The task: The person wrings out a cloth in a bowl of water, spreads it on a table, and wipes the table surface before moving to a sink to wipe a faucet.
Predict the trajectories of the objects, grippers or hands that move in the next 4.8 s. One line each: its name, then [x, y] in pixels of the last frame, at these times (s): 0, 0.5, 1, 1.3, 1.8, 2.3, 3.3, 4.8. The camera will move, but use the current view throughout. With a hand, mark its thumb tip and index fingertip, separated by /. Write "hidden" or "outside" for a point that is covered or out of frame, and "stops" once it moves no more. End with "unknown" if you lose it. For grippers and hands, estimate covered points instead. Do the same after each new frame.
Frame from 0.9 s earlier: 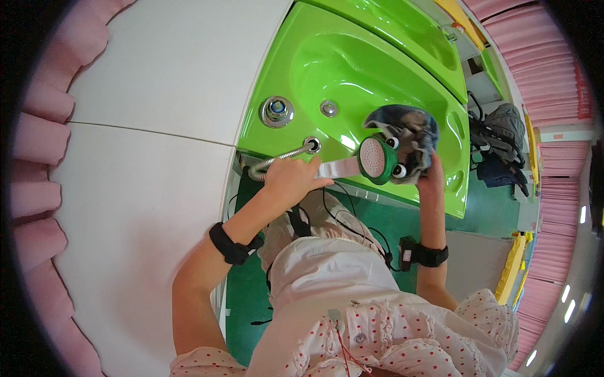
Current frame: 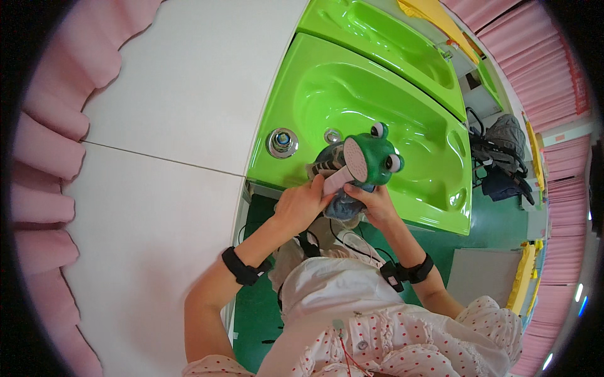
green frog-shaped shower head: [368, 160] [374, 167] [384, 167] [371, 159] [358, 145] [347, 139] [319, 128] [322, 170]
blue-gray patterned cloth: [342, 188] [343, 180] [413, 179] [420, 163] [402, 165] [393, 168] [332, 175] [392, 199]
left hand: [330, 196]/[318, 184] [333, 196]/[327, 185] [327, 187]/[325, 177] [321, 186]/[319, 175] [318, 173]/[316, 185] [318, 172]/[324, 187] [316, 185]/[313, 166] [314, 177]/[318, 166]
right hand: [345, 187]/[349, 164] [356, 183]/[365, 161] [402, 186]/[411, 164] [392, 193]/[398, 178] [371, 190]/[388, 175] [363, 191]/[374, 174] [335, 206]/[328, 174] [398, 214]/[392, 202]

